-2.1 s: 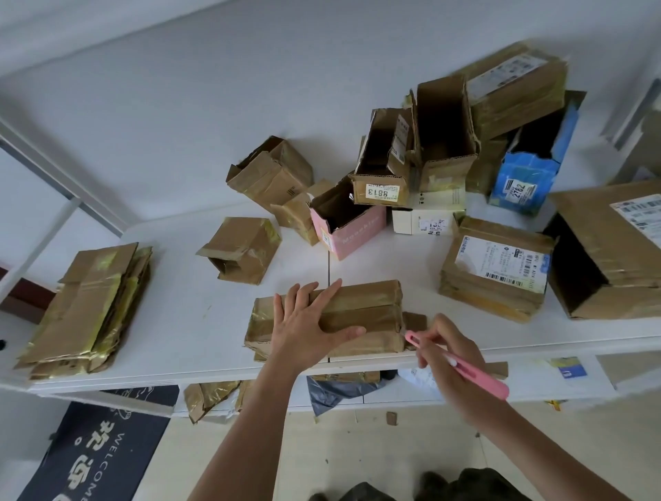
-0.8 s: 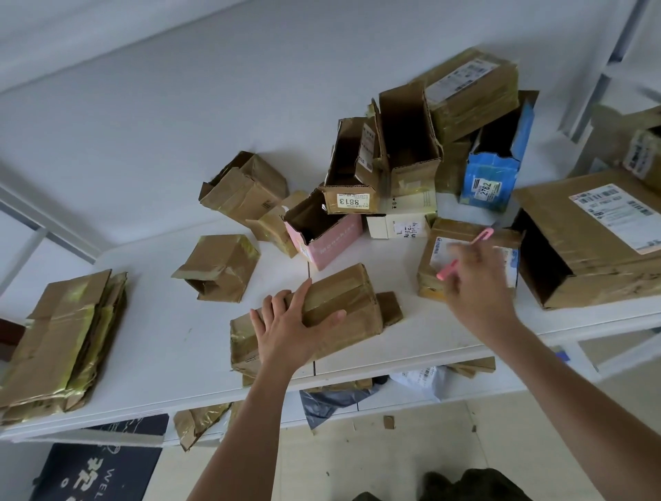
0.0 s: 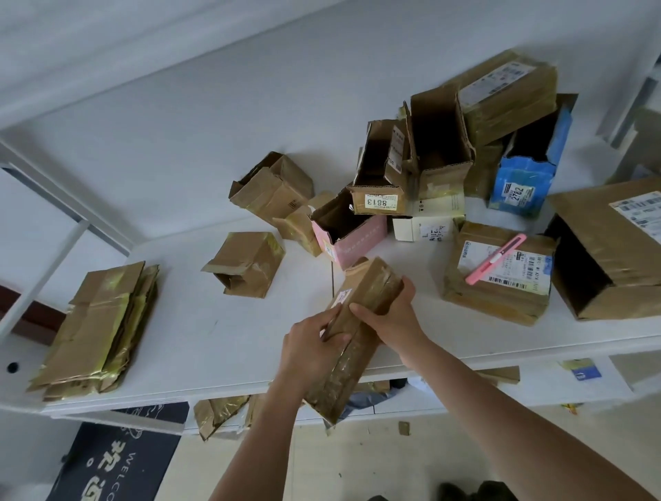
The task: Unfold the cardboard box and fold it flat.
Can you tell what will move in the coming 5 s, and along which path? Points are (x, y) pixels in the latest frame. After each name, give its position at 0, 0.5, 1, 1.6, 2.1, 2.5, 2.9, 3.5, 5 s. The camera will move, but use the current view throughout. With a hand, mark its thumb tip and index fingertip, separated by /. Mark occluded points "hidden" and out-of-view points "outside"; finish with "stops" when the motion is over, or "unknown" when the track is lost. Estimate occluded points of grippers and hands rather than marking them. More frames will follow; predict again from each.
long brown cardboard box with white label: (349, 339) (336, 334) (335, 330) (355, 346) (344, 344) (336, 349) (314, 325) (323, 365) (330, 357)
left hand: (346, 326)/(342, 300) (320, 321)/(325, 301) (336, 324)/(314, 284) (341, 332)/(346, 339) (293, 312)/(279, 308) (282, 324)/(273, 302) (252, 345)/(212, 303) (260, 393)/(261, 389) (283, 363)/(256, 345)
right hand: (350, 304)/(398, 273) (365, 314)/(383, 275) (364, 317)/(366, 273) (386, 323)/(394, 275) (386, 272)/(376, 267) (389, 262)/(373, 263) (377, 246)/(362, 248) (373, 328)/(362, 319) (338, 324)/(346, 301)

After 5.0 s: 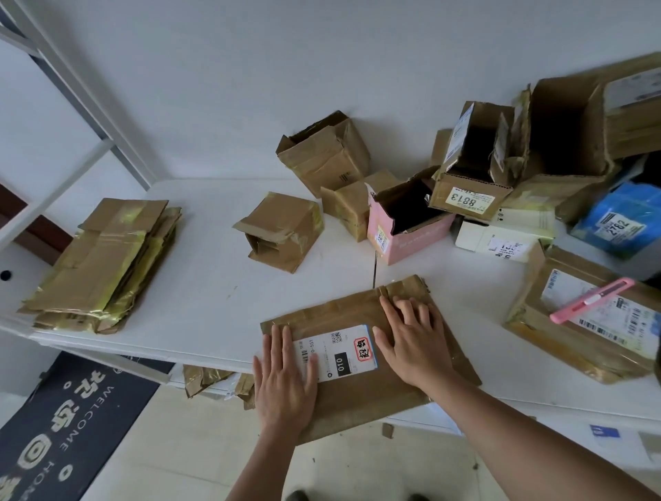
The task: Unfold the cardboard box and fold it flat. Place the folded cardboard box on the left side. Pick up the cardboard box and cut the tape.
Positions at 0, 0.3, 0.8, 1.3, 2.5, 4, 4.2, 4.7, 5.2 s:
long brown cardboard box with white label: (362, 359) (360, 360) (303, 370) outside (1, 258) (108, 244) stops
pink utility knife: (592, 300) (592, 300) (592, 300) (592, 300) (592, 300) (592, 300) (592, 300) (585, 301) (552, 293)
small brown taped cardboard box: (280, 231) (280, 231) (280, 231) (280, 231) (280, 231) (414, 317) (412, 328) (424, 330) (423, 353)
left hand: (308, 354)/(280, 325) (312, 350)/(280, 323) (260, 362)/(267, 360) (71, 322)/(71, 322) (93, 283)/(75, 272) (391, 294)/(388, 278) (386, 312)/(385, 289) (396, 301)/(406, 279) (408, 314)/(392, 301)
right hand: (379, 325)/(387, 300) (377, 327)/(388, 301) (385, 324)/(388, 303) (142, 271)/(133, 246) (133, 260)/(123, 234) (463, 317)/(456, 289) (455, 338)/(454, 305) (588, 312)/(583, 284) (530, 282)/(537, 279)

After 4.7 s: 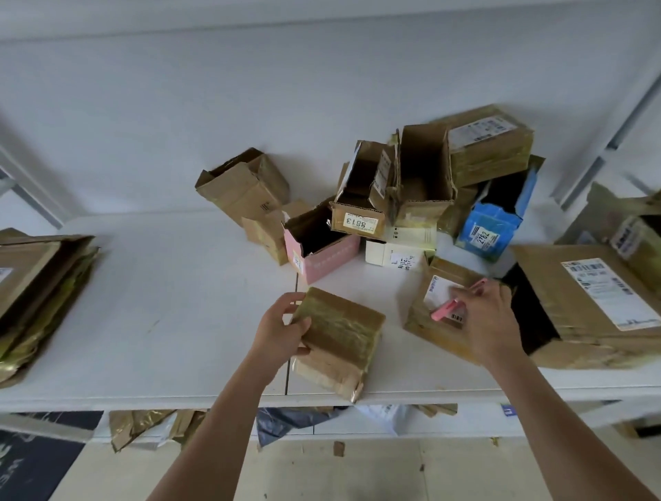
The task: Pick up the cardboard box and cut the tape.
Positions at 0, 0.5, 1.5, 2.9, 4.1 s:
pink utility knife: (460, 300) (421, 295) (377, 315) (437, 379) (409, 337)
small brown taped cardboard box: (337, 341) (340, 362) (343, 358) (343, 356) (327, 349)
left hand: (303, 317)/(310, 296) (316, 328)/(305, 318) (316, 340)/(308, 333) (299, 338)/(303, 336) (336, 347)/(320, 315)
right hand: (458, 308)/(454, 286) (400, 289)/(403, 285) (338, 316)/(345, 326) (401, 364)/(407, 381) (394, 317)/(396, 328)

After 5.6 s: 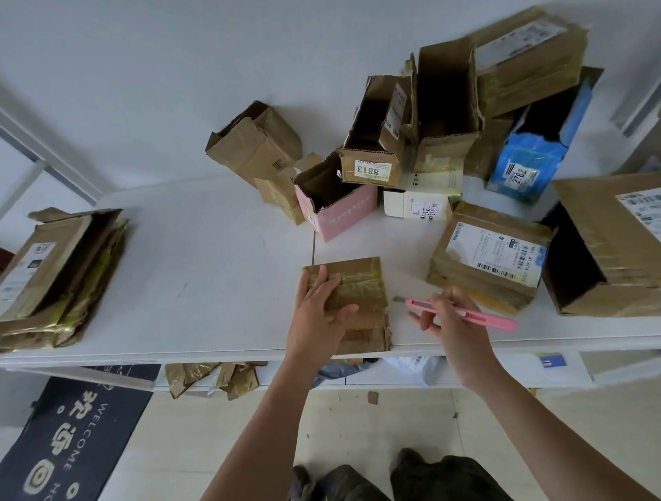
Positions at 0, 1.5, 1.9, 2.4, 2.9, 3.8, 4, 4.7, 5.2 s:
pink utility knife: (461, 314) (456, 330) (460, 317) (449, 291) (416, 299) (430, 304) (443, 300) (440, 324) (441, 322)
left hand: (353, 301)/(336, 270) (359, 296)/(340, 270) (346, 277)/(291, 261) (339, 278)/(304, 295) (346, 292)/(345, 258) (354, 306)/(344, 265) stops
right hand: (429, 297)/(432, 310) (425, 312)/(429, 328) (435, 295)/(438, 309) (420, 267)/(425, 273) (395, 275)/(396, 286) (402, 290)/(406, 301) (415, 285)/(416, 299) (412, 305)/(415, 320) (411, 304)/(414, 321)

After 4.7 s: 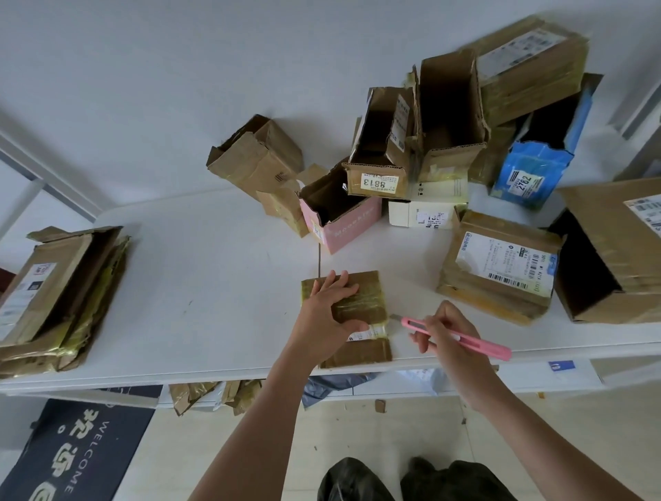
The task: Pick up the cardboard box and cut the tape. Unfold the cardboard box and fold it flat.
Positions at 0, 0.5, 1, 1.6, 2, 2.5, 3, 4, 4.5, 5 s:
pink utility knife: (455, 338) (457, 336) (456, 330) (445, 320) (487, 291) (503, 260) stops
small brown taped cardboard box: (347, 317) (348, 316) (348, 316) (349, 317) (349, 315) (349, 316) (330, 320) (321, 326) (333, 311) (330, 320)
left hand: (365, 320)/(354, 278) (366, 318)/(354, 276) (367, 318)/(354, 275) (367, 322)/(356, 278) (367, 319)/(355, 276) (369, 317)/(357, 275) (327, 327)/(320, 285) (313, 317)/(291, 303) (314, 315)/(294, 299) (317, 311)/(299, 293)
right hand: (425, 319)/(429, 334) (425, 318)/(428, 335) (424, 310)/(427, 327) (415, 306)/(420, 322) (456, 265)/(456, 271) (499, 276)/(510, 230) (347, 311)/(352, 279) (318, 304)/(324, 274) (345, 270)/(348, 280) (355, 306)/(355, 296)

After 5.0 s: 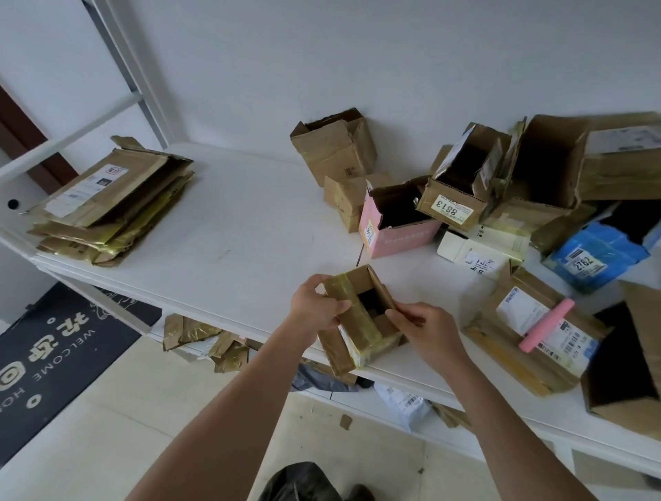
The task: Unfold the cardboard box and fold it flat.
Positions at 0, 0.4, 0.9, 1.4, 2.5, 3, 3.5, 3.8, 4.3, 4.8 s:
small brown taped cardboard box: (357, 316) (363, 318) (361, 317) (359, 292) (368, 294) (339, 337) (345, 339) (346, 337) (345, 339) (220, 298)
left hand: (349, 303)/(337, 280) (375, 292)/(343, 287) (341, 306)/(339, 280) (339, 286)/(322, 261) (323, 286)/(337, 289) (301, 320)/(298, 327) (328, 331)/(322, 301) (327, 334)/(320, 301) (306, 330)/(291, 315) (188, 299)/(164, 291)
right hand: (387, 312)/(389, 303) (394, 310)/(393, 306) (394, 312)/(395, 303) (390, 278)/(389, 257) (391, 317)/(401, 261) (369, 364)/(352, 342) (349, 329)/(368, 307) (347, 333)/(362, 304) (365, 358)/(380, 329) (265, 291)/(280, 260)

